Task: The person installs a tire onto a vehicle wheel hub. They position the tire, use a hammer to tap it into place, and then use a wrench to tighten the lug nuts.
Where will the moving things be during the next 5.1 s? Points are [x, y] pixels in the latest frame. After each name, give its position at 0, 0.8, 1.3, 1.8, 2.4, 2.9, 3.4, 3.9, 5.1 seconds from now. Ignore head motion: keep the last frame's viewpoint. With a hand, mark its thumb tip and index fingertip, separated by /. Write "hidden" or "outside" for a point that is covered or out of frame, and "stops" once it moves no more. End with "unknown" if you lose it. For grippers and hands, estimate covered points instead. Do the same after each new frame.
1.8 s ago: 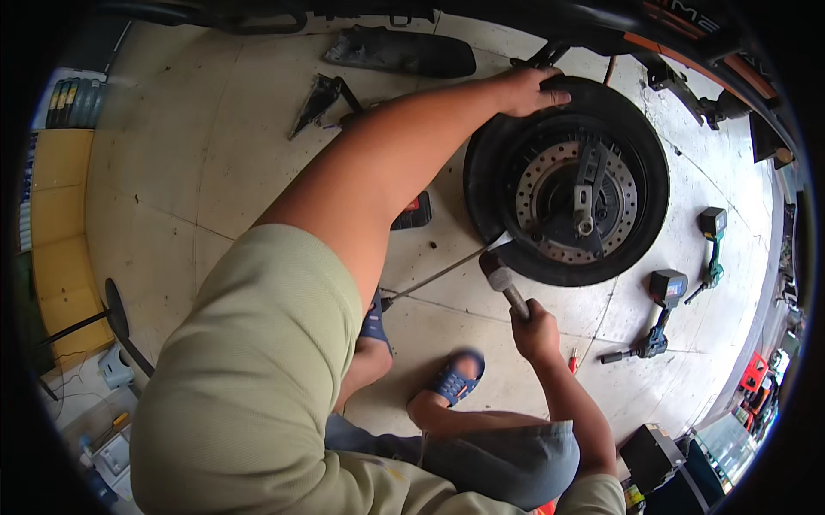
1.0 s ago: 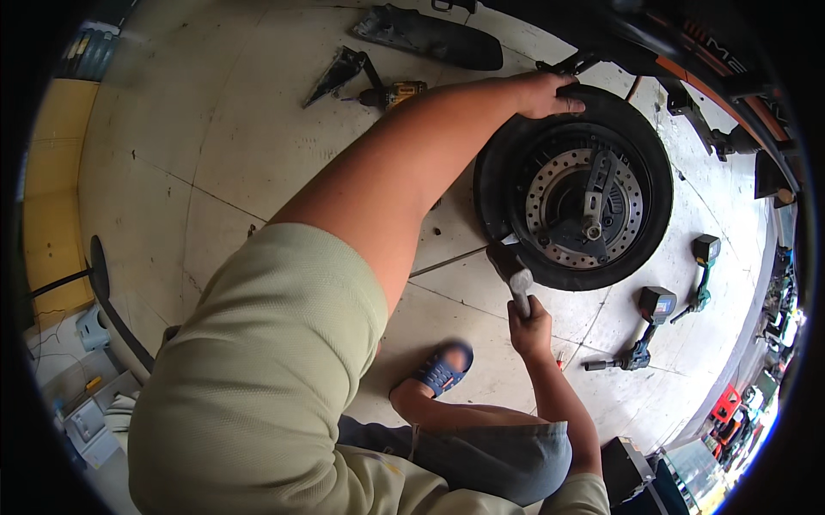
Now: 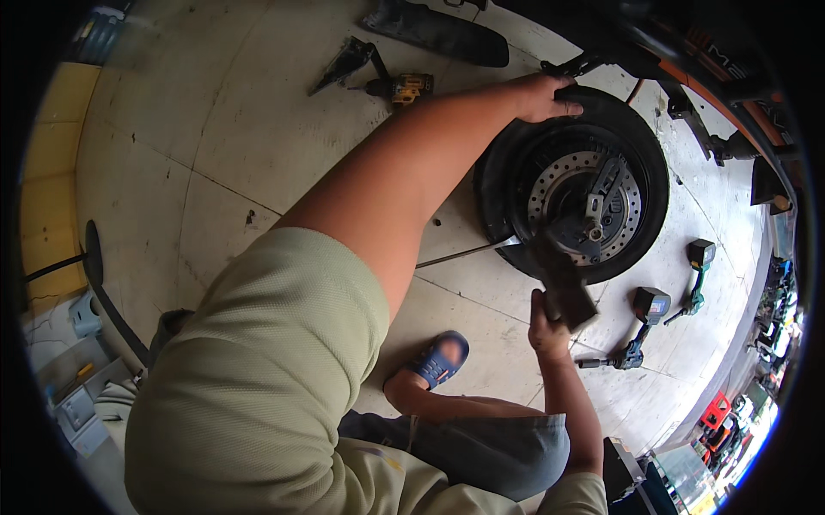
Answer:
small sledge hammer: [559, 286] [549, 297] [512, 314] [519, 290] [561, 324] [568, 319] stops
steel tire lever with red handle: [455, 256] [455, 256] [455, 256] [455, 256] [455, 256] [455, 256] [455, 256] [455, 256] [483, 320]
left hand: [582, 114]/[570, 80] [577, 112]/[568, 74] [573, 120]/[565, 80] [580, 123]/[566, 85] [540, 99]/[537, 75] [537, 81]/[513, 78] [525, 103]/[507, 103] [525, 100]/[506, 96] [561, 117]/[540, 114]
right hand: [536, 293]/[545, 275] [536, 309]/[541, 307] [509, 325]/[511, 322] [516, 319]/[522, 327] [546, 340]/[555, 343] [646, 243]/[624, 240] [628, 248]/[609, 253] [632, 242]/[615, 247] [473, 303]/[477, 288]

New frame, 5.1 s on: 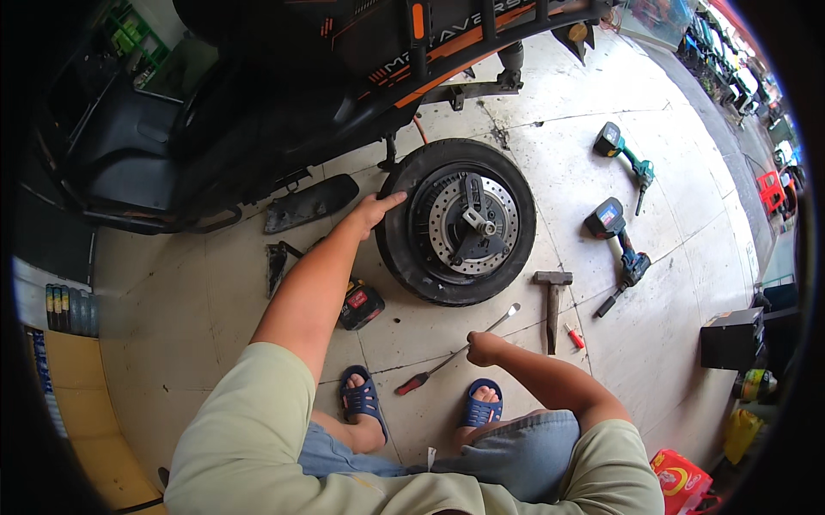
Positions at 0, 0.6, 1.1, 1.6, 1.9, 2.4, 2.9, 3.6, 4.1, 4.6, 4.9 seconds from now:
black scooter wheel with tire and hub motor: [456, 221] [494, 208] [521, 229] [509, 253] [492, 278] [464, 225] [456, 252] [474, 253] [470, 248] [466, 245] [468, 237]
steel tire lever with red handle: [458, 351] [433, 346] stops
left hand: [403, 195]/[399, 202] [469, 171]/[460, 171] [481, 240]/[476, 178] [452, 294]/[465, 226] [465, 345]/[477, 291] [430, 274]/[428, 220] [432, 323]/[442, 296] [403, 226]/[401, 251] [395, 238]/[389, 260] [372, 270]/[362, 293] [388, 223]/[378, 248]
right hand: [475, 352]/[472, 341] [564, 296]/[560, 293] [612, 198]/[572, 213] [592, 212]/[558, 244] [572, 235]/[559, 250] [544, 184]/[527, 195] [538, 242]/[530, 246] [549, 221]/[558, 248] [544, 225]/[558, 248] [537, 238]/[551, 263] [540, 214]/[555, 239]

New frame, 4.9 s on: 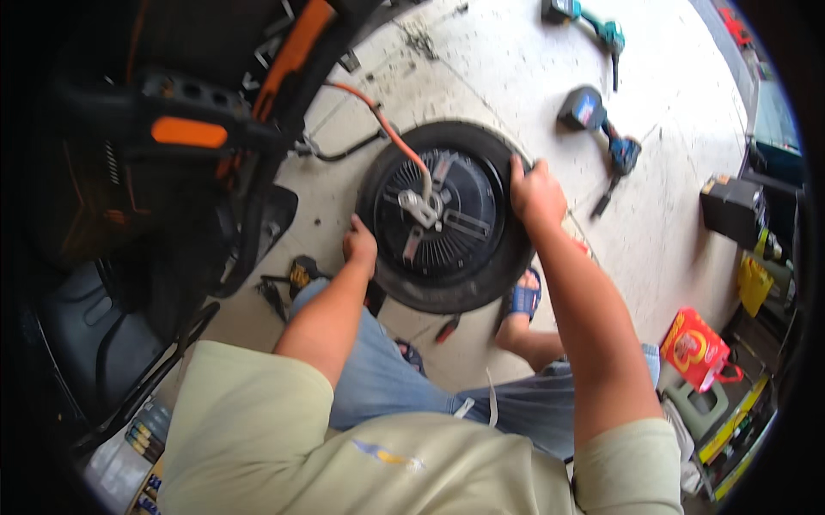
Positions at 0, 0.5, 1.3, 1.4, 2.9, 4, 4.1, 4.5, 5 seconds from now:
black scooter wheel with tire and hub motor: [445, 216] [449, 206] [437, 230] [433, 229] [391, 197] [390, 193] stops
steel tire lever with red handle: [449, 328] [449, 328] [449, 328] [449, 328] [502, 259] [427, 331] [427, 333] [408, 340] [394, 340]
left hand: [354, 215]/[358, 235] [360, 203]/[370, 221] [345, 212]/[357, 208] [339, 213]/[348, 206] [480, 312]/[478, 280] [458, 401]/[436, 386] [461, 403]/[438, 388] [429, 411]/[409, 394] [435, 410]/[410, 396]
right hand: [515, 159]/[538, 173] [559, 236]/[536, 233] [522, 241]/[518, 228] [521, 244]/[514, 228] [487, 272]/[477, 281] [436, 132]/[432, 113] [436, 129]/[433, 109] [431, 116]/[441, 101] [429, 119]/[439, 103]

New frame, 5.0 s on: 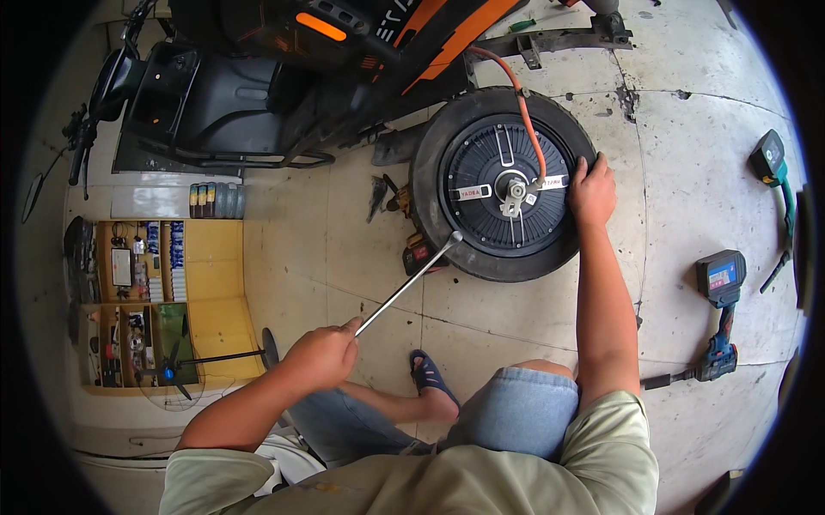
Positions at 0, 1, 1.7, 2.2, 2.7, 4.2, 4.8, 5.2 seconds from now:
small sledge hammer: [555, 339] [555, 339] [555, 339] [555, 339] [555, 339] [464, 247] [453, 208] [531, 258]
steel tire lever with red handle: [402, 288] [404, 299] [415, 278] [416, 274] [430, 268] [415, 270] [411, 269] [417, 261]
left hand: [355, 346]/[357, 323] [362, 343]/[362, 329] [378, 312]/[382, 299] [379, 304]/[382, 292] [395, 301]/[397, 291] [418, 289]/[423, 283] [408, 292]/[409, 288] [413, 283]/[413, 281]
right hand: [582, 160]/[603, 155] [578, 166]/[599, 158] [596, 167]/[614, 160] [597, 169]/[615, 162] [608, 167]/[624, 158] [475, 290]/[505, 298] [457, 246]/[479, 233] [531, 284]/[549, 263]

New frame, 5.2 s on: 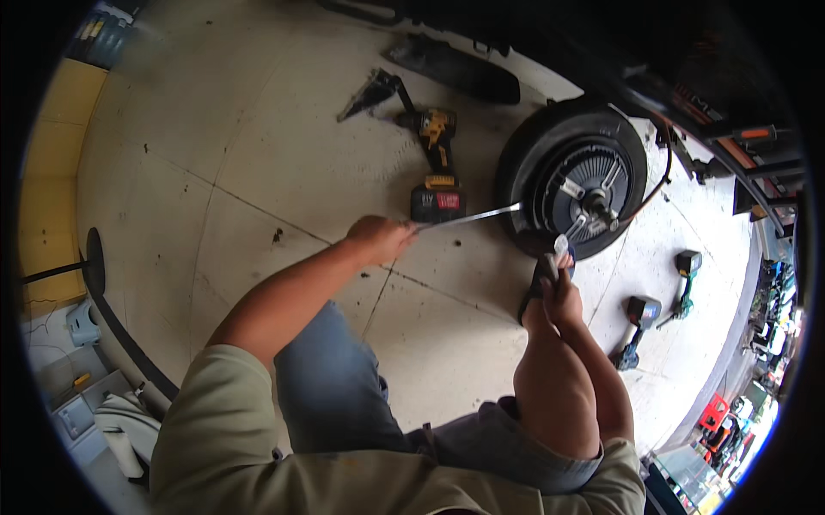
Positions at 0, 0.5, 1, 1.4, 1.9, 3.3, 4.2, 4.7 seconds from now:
black scooter wheel with tire and hub motor: [571, 178] [571, 178] [571, 178] [571, 178] [571, 178] [568, 192] [563, 198] [558, 186]
small sledge hammer: [554, 260] [657, 290] [607, 295] [565, 363] [547, 351] hidden [557, 347] [557, 347]
steel tire lever with red handle: [459, 220] [451, 227] [445, 236] [437, 276] [435, 317] stops
left hand: [413, 238]/[404, 233] [411, 245]/[401, 240] [411, 248]/[396, 249] [395, 282]/[383, 277] [458, 261]/[452, 254] [549, 121]/[529, 100] [544, 123]/[521, 111] [523, 143]/[493, 127]
right hand: [543, 281]/[557, 268] [584, 260]/[588, 244] [591, 311]/[594, 317] [560, 360]/[552, 370] [564, 337]/[567, 348] [619, 196]/[603, 201] [609, 161]/[602, 162] [589, 255]/[571, 255]

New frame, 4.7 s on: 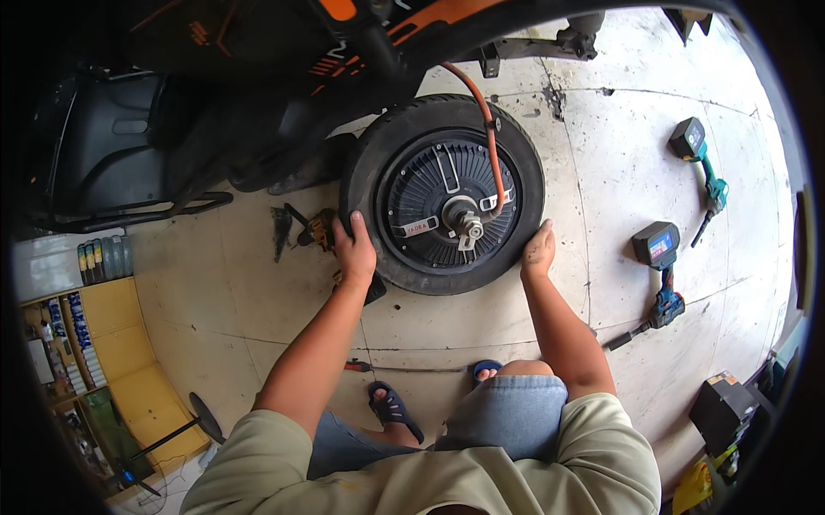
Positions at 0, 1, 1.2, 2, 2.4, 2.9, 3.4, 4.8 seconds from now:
black scooter wheel with tire and hub motor: [443, 196] [435, 199] [448, 199] [457, 233] [455, 234] [467, 216] [479, 297] [458, 220]
left hand: [357, 209]/[342, 205] [364, 150]/[345, 145] [369, 147]/[356, 145] [348, 240]/[350, 241] [349, 233]/[350, 235] [369, 213]/[369, 200] [382, 267]/[392, 270] [374, 261]/[374, 250]
right hand: [549, 219]/[537, 228] [532, 212]/[521, 221] [547, 200]/[533, 213] [560, 193]/[555, 210] [561, 198]/[559, 211] [566, 225]/[555, 216] [583, 284]/[563, 287] [554, 160]/[546, 167]

